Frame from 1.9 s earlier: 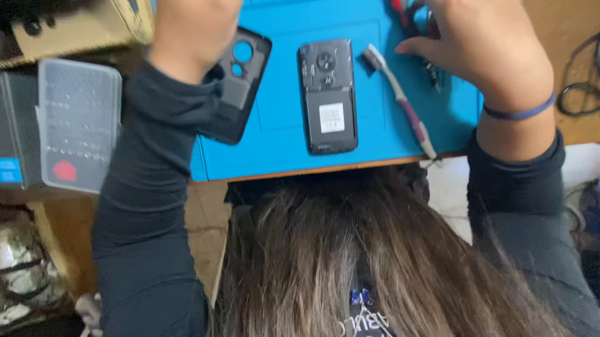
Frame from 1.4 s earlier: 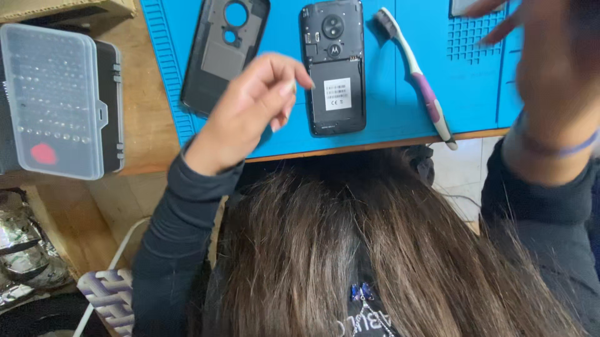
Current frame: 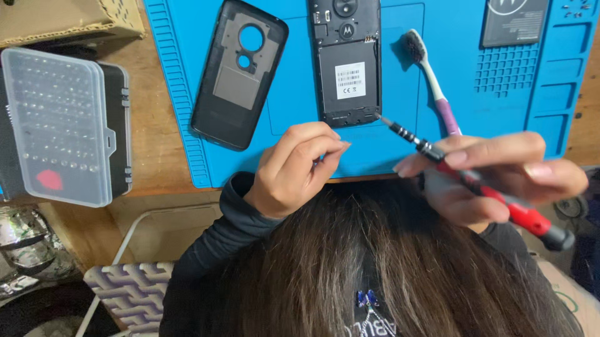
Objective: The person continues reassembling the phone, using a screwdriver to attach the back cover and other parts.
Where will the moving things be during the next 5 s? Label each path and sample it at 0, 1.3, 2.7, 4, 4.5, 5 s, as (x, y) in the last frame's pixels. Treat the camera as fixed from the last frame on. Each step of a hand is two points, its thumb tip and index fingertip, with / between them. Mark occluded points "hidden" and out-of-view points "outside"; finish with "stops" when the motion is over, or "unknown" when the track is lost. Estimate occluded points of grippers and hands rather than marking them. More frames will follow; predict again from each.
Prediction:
red and black precision screwdriver: (480, 187) (483, 183) (508, 132) (473, 123) (464, 119) (455, 115)
tiny phone screw: hidden (347, 152) (397, 97) hidden hidden hidden
left hand: (343, 152)/(340, 141) (345, 147)/(345, 149) (322, 150)/(320, 136) (419, 139)/(455, 115) (444, 160)/(471, 142) (431, 155)/(457, 142)
right hand: (499, 213)/(527, 171) (524, 230)/(440, 162) (492, 145)/(532, 116) (415, 111)/(421, 99) (416, 111)/(461, 99) (414, 119)/(421, 94)

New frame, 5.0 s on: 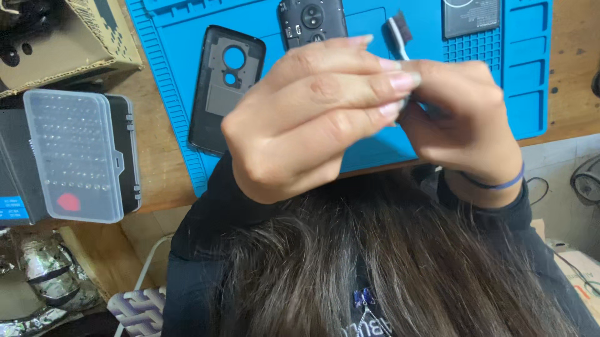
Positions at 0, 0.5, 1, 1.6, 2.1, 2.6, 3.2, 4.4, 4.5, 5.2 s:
red and black precision screwdriver: (407, 90) (393, 86) (398, 88) (410, 101) (421, 110) (413, 105) (440, 109) outside outside outside
left hand: (366, 115)/(396, 106) (361, 100)/(388, 98) (368, 102)/(396, 102) (384, 107)/(403, 108) (398, 120)/(418, 120) (394, 115)/(409, 114) (397, 138)/(445, 104) outside outside outside
right hand: (382, 103)/(382, 79) (374, 88)/(398, 59) (375, 92)/(392, 76) (377, 106)/(386, 47) (384, 91)/(403, 92) (372, 109)/(377, 77) (387, 116)/(391, 116) outside outside outside

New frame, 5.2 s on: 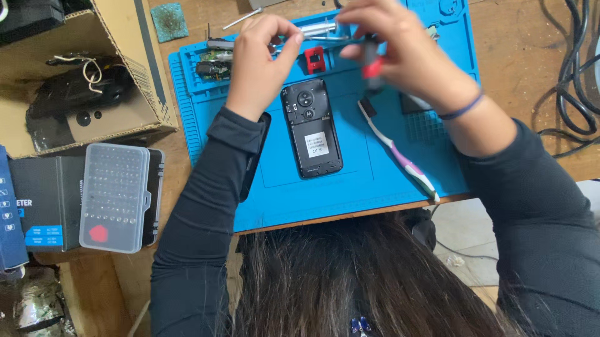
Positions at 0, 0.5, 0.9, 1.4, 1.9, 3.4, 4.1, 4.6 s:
red and black precision screwdriver: (371, 61) (459, 179) (439, 225) (435, 223) (437, 208) (421, 152) (425, 155) (426, 165)
tiny phone screw: hidden hidden (332, 194) (330, 195) (336, 186) (344, 179) (341, 179) (341, 183)
left hand: (298, 35)/(296, 44) (322, 170)/(320, 180) (327, 187)/(326, 189) (322, 187)/(323, 191) (326, 188)/(319, 184) (342, 183)/(341, 170) (343, 182)/(336, 180) (345, 186)/(335, 184)
right hand: (345, 55)/(339, 23) (476, 194)/(508, 174) (457, 250)/(435, 214) (440, 251)/(418, 212) (434, 225)/(444, 200) (440, 142)/(441, 128) (447, 147)/(448, 135) (455, 156)/(450, 145)

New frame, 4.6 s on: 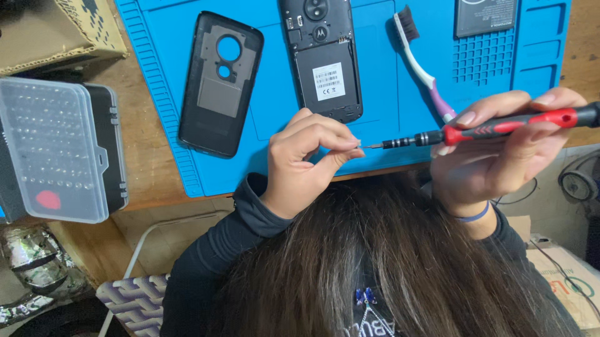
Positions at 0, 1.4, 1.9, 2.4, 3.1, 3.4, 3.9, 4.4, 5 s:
red and black precision screwdriver: (489, 130) (488, 130) (489, 126) (471, 141) (447, 135) (441, 134) (425, 122) hidden hidden
tiny phone screw: (361, 147) (366, 147) (365, 142) (369, 120) (354, 120) (350, 119) hidden hidden hidden
left hand: (365, 151)/(354, 150) (369, 151)/(359, 147) (368, 154)/(358, 142) (335, 132)/(323, 134) (264, 122)/(293, 138) (254, 125)/(292, 145) (377, 149)/(399, 126) (417, 174)/(449, 152) (418, 134)/(426, 140)
right hand: (547, 122)/(533, 102) (532, 123)/(531, 103) (543, 119)/(535, 99) (464, 174)/(521, 108) (427, 169)/(498, 97) (421, 169)/(482, 97) (374, 125)/(412, 104) (402, 138)/(405, 114) (376, 114)/(424, 83)

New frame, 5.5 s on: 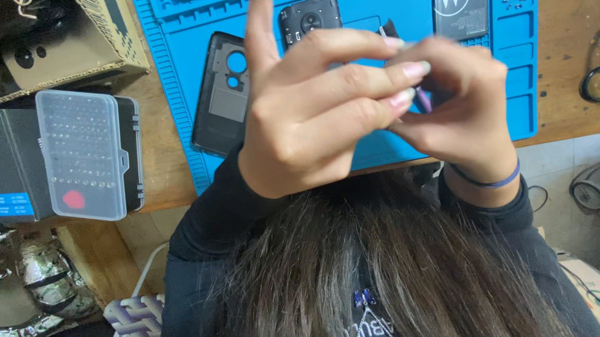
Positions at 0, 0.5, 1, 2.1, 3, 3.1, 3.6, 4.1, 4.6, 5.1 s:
left hand: (386, 92)/(402, 106) (380, 99)/(399, 102) (383, 112)/(408, 116) (379, 113)/(395, 108) (380, 123)/(412, 120) (390, 135)/(426, 122) (387, 122)/(413, 116) (371, 127)/(405, 125) (379, 125)/(410, 120) (380, 120)/(407, 116)
right hand: (375, 94)/(403, 96) (364, 122)/(390, 94) (375, 113)/(403, 99) (374, 112)/(394, 69) (391, 112)/(387, 106) (382, 107)/(396, 106) (368, 148)/(381, 105) (397, 113)/(392, 112) (375, 107)/(406, 102) (378, 118)/(381, 81)

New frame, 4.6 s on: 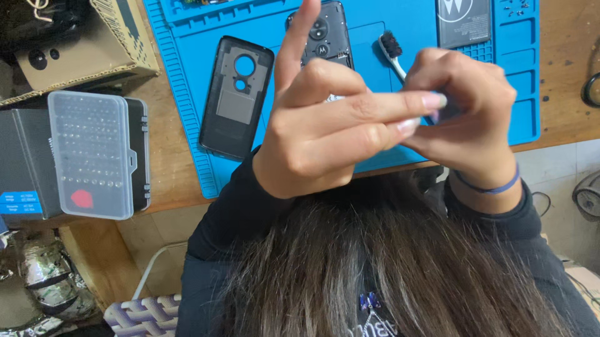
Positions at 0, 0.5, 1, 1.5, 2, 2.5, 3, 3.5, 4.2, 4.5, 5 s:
red and black precision screwdriver: hidden hidden hidden (510, 113) (519, 134) (512, 133) (509, 133) (505, 133) (505, 130) (521, 123) (454, 156)
left hand: (387, 125)/(416, 121) (389, 120)/(413, 117) (406, 116)/(429, 112) (308, 43)/(318, 24) outside outside outside outside outside (309, 43)/(305, 56) (326, 121)/(321, 116)
right hand: (381, 110)/(411, 104) (384, 120)/(387, 84) (390, 101)/(408, 98) (545, 104)/(522, 102) (490, 118)/(478, 128) (481, 116)/(471, 135) (476, 116)/(468, 134) (473, 115)/(465, 133) (475, 113)/(468, 129) (505, 125)/(509, 112) (456, 174)/(492, 135)

